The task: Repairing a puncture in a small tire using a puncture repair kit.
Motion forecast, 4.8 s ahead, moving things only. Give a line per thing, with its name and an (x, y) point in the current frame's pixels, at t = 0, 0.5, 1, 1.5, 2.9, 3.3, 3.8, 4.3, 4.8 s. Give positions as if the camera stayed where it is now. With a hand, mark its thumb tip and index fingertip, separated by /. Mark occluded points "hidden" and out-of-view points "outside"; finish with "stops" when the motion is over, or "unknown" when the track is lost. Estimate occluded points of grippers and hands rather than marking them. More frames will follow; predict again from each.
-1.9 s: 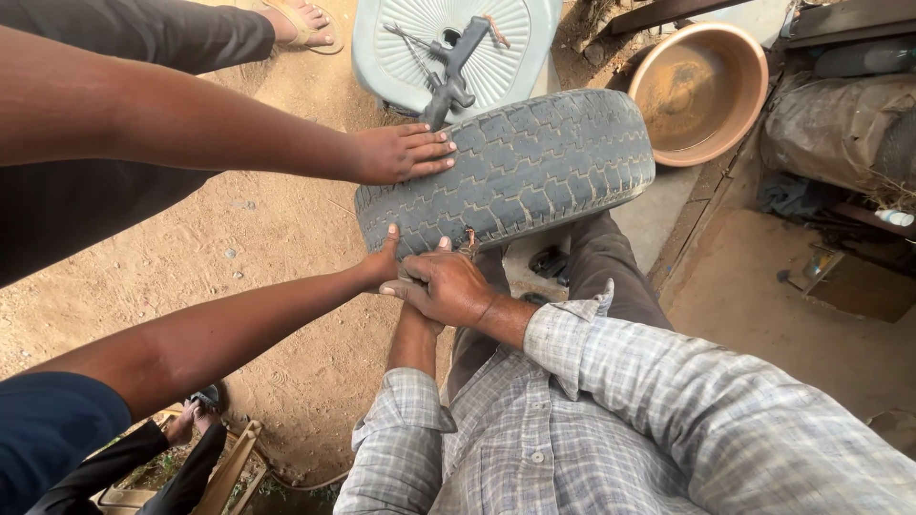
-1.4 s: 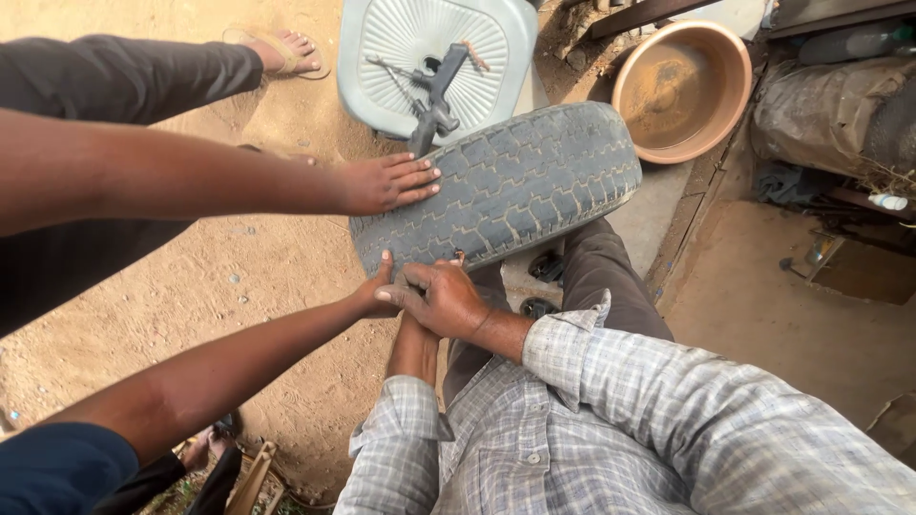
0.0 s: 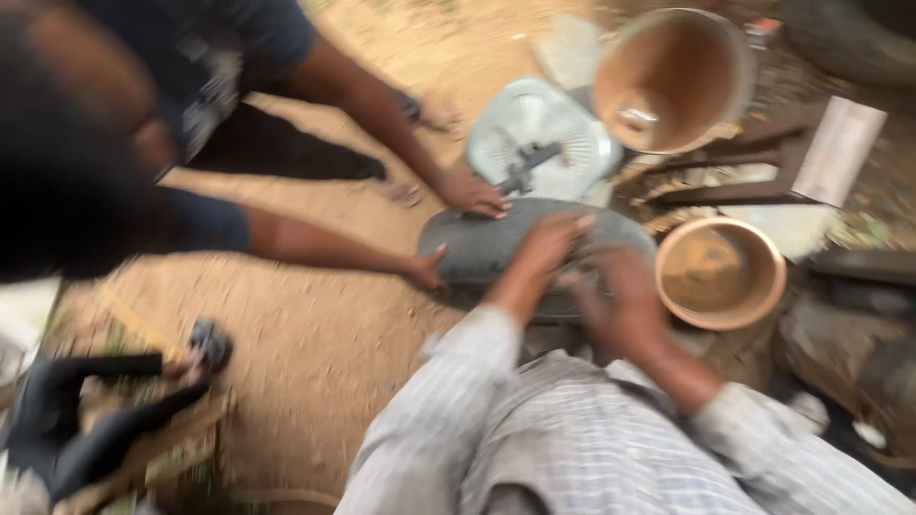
car tire on silver rim: (515, 255) (515, 255) (515, 255) (515, 255) (515, 255) (515, 255) (515, 255) (511, 230) (514, 231)
black-handled reamer tool: (512, 180) (512, 180) (512, 180) (512, 180) (475, 158) (472, 155) (454, 178) (449, 210) (461, 227)
metal pliers: (503, 296) (522, 306) (541, 315) (542, 351) (582, 67) stops
twisted brown plug strip: (489, 273) (478, 296) (467, 317) (367, 309) (408, 280) (409, 279) (403, 274) (401, 259) (409, 260)
left hand: (590, 215)/(595, 215) (734, 193)/(719, 173) (471, 320)/(472, 322) (375, 314)/(375, 315) (407, 285)/(411, 284) (407, 284)/(410, 283) (402, 279)/(404, 275) (402, 266)/(392, 251) (410, 269)/(400, 249)
right hand: (570, 280)/(584, 261) (706, 271)/(717, 249) (513, 341)/(522, 333) (523, 367)/(506, 351) (446, 164)/(436, 154) (444, 166)/(438, 152) (411, 197)/(414, 191) (424, 229)/(431, 217) (447, 239)/(447, 222)

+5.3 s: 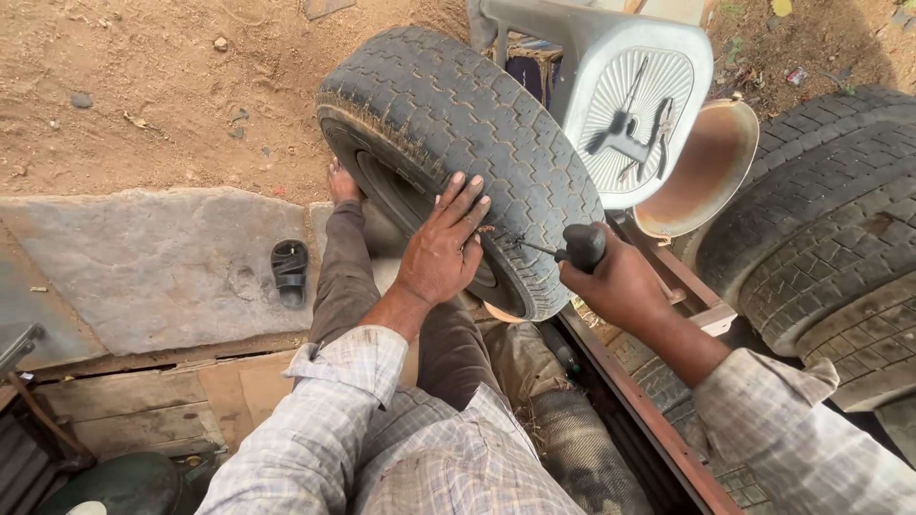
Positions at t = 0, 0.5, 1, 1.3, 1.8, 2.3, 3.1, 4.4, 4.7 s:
car tire on silver rim: (461, 166) (469, 172) (456, 190) (431, 208) (398, 225) (381, 236) (408, 217) (484, 165) (485, 160)
black-handled reamer tool: (575, 249) (577, 265) (498, 297) (435, 282) (435, 282) (435, 282) (435, 282) (630, 216) (608, 245)
twisted brown plug strip: (485, 230) (485, 236) hidden hidden hidden hidden hidden (527, 161) (531, 156)
left hand: (471, 237)/(489, 200) (473, 244)/(488, 208) (448, 246)/(460, 217) (424, 256)/(432, 232) (356, 247)/(342, 223) (314, 254)/(311, 235) (323, 266)/(328, 248) (515, 169)/(522, 145) (516, 167)/(524, 141)
right hand: (564, 266)/(578, 236) (561, 284)/(574, 263) (473, 340)/(500, 306) (547, 311)/(569, 269) (541, 279)/(568, 249) (502, 294)/(531, 260) (552, 276)/(576, 244) (678, 196)/(636, 187) (616, 254)/(596, 232)

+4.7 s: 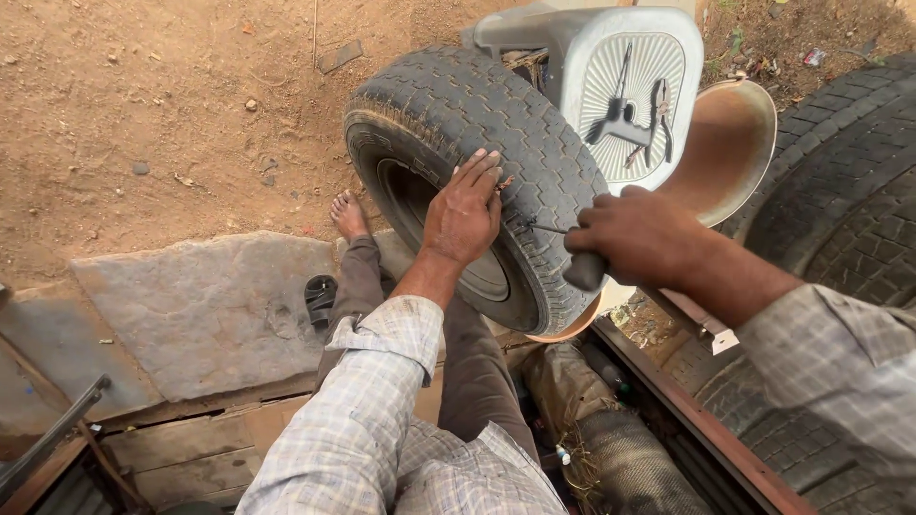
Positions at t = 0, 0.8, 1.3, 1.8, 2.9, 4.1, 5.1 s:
car tire on silver rim: (478, 186) (480, 179) (480, 176) (476, 179) (470, 171) (476, 163) (486, 167)
black-handled reamer tool: (584, 255) (612, 211) (581, 217) (604, 178) (581, 229) (514, 248) (599, 168)
left hand: (493, 194)/(497, 170) (501, 196)/(505, 171) (505, 195)/(508, 169) (506, 194)/(509, 171) (506, 196)/(509, 168) (504, 193)/(512, 170) (506, 186)/(516, 163)
right hand: (593, 262)/(572, 244) (611, 240)/(609, 210) (589, 247)/(591, 219) (601, 209)/(606, 206) (608, 245)/(583, 216) (504, 283)/(531, 241) (585, 180)/(589, 187)

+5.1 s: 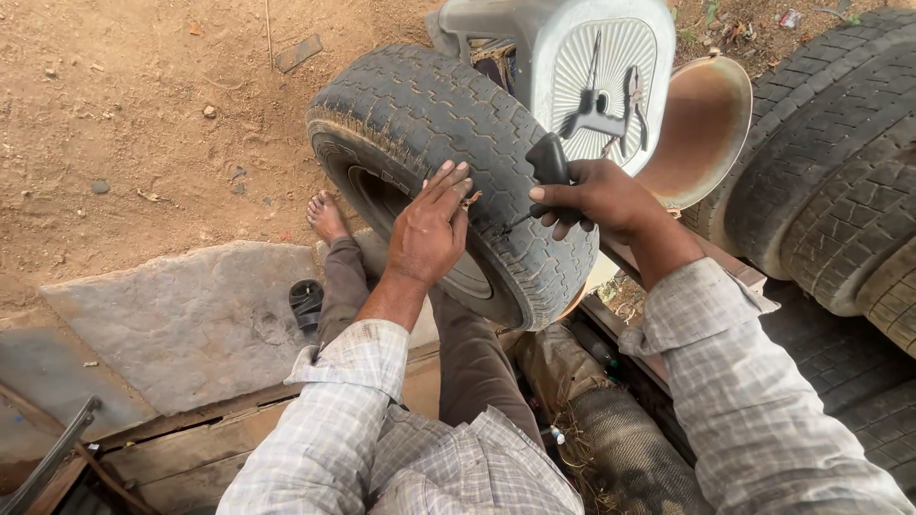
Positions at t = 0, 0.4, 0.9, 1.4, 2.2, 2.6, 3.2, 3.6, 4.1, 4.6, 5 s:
car tire on silver rim: (452, 183) (471, 193) stops
black-handled reamer tool: (548, 183) (555, 198) (591, 276) stops
twisted brown plug strip: (471, 199) (460, 178) (529, 317) (704, 472) outside outside outside outside outside outside outside
left hand: (460, 206)/(469, 183) (462, 198)/(467, 175) (542, 360)/(537, 304) outside/(699, 475) outside outside outside outside outside outside outside
right hand: (536, 196)/(545, 201) (532, 223)/(559, 216) (576, 346)/(567, 325) (698, 481)/(667, 452) outside/(840, 488) outside outside outside outside outside outside

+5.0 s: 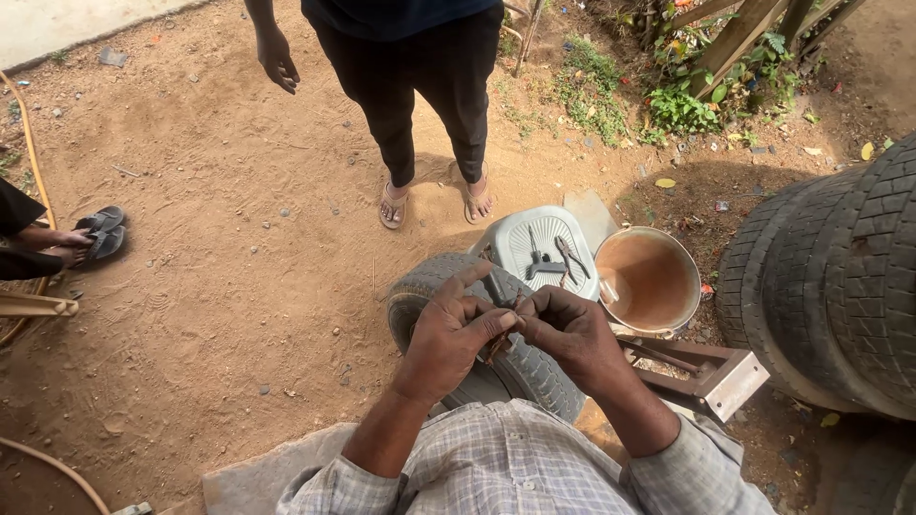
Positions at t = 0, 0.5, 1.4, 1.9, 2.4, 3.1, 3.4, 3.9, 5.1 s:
twisted brown plug strip: (515, 315) (525, 316) (529, 320) (527, 312) (529, 304) (512, 317) (512, 305) (537, 304) (524, 339)
left hand: (506, 317)/(489, 267) (515, 340)/(509, 291) (510, 333)/(523, 314) (501, 320)/(513, 332) (499, 325)/(498, 308) (474, 293)/(470, 334) (472, 277)/(478, 302) (484, 280)/(502, 287) (496, 317)/(482, 342)
right hand: (522, 321)/(520, 321) (547, 320)/(551, 309) (543, 327)/(536, 298) (564, 313)/(556, 304) (573, 310)/(564, 292) (552, 332)/(560, 322) (550, 334)/(556, 325) (573, 322)/(566, 305) (552, 352)/(564, 352)

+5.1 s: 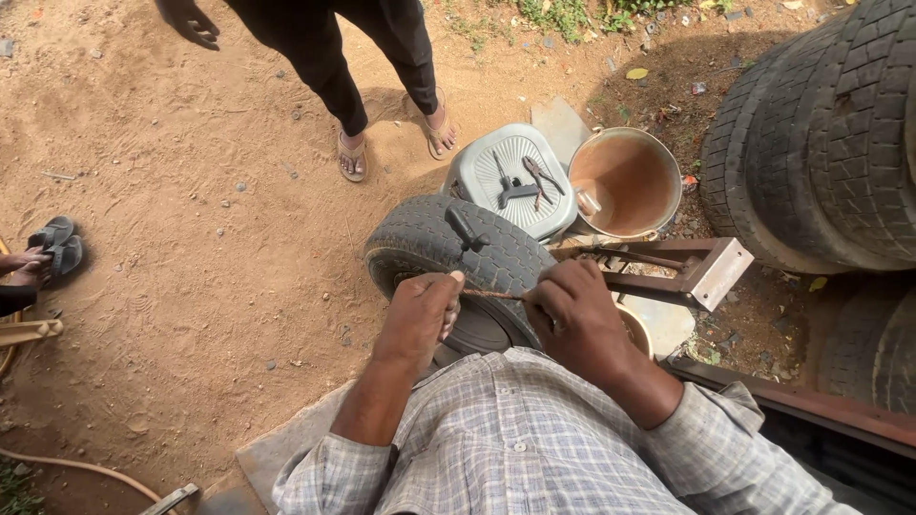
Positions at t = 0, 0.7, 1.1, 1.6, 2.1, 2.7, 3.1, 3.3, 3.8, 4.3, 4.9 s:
black-handled plug insertion needle: (514, 189) (514, 189) (514, 189) (529, 182) (594, 229) (552, 267) (441, 326) (429, 331) (446, 303) (261, 297) (417, 365)
twisted brown plug strip: (492, 295) (562, 272) (610, 276) (628, 292) (646, 308) (618, 253) (531, 279) (502, 310) (477, 305) (509, 296) (473, 325)
left hand: (460, 276)/(450, 305) (529, 258)/(526, 277) (537, 209)/(533, 220) (530, 173)/(514, 177) (603, 215)/(596, 203) (579, 265)/(589, 260) (480, 283)/(484, 287) (482, 295)/(480, 302) (467, 297)/(453, 305) (279, 246)/(289, 281) (458, 323)/(461, 346)
right hand: (524, 303)/(536, 302) (593, 292)/(596, 281) (635, 281)/(637, 272) (642, 359)/(638, 349) (661, 302)/(656, 296) (637, 234)/(623, 233) (536, 288)/(528, 266) (508, 309)/(500, 284) (486, 316)/(481, 299) (530, 310)/(524, 309) (480, 333)/(483, 324)

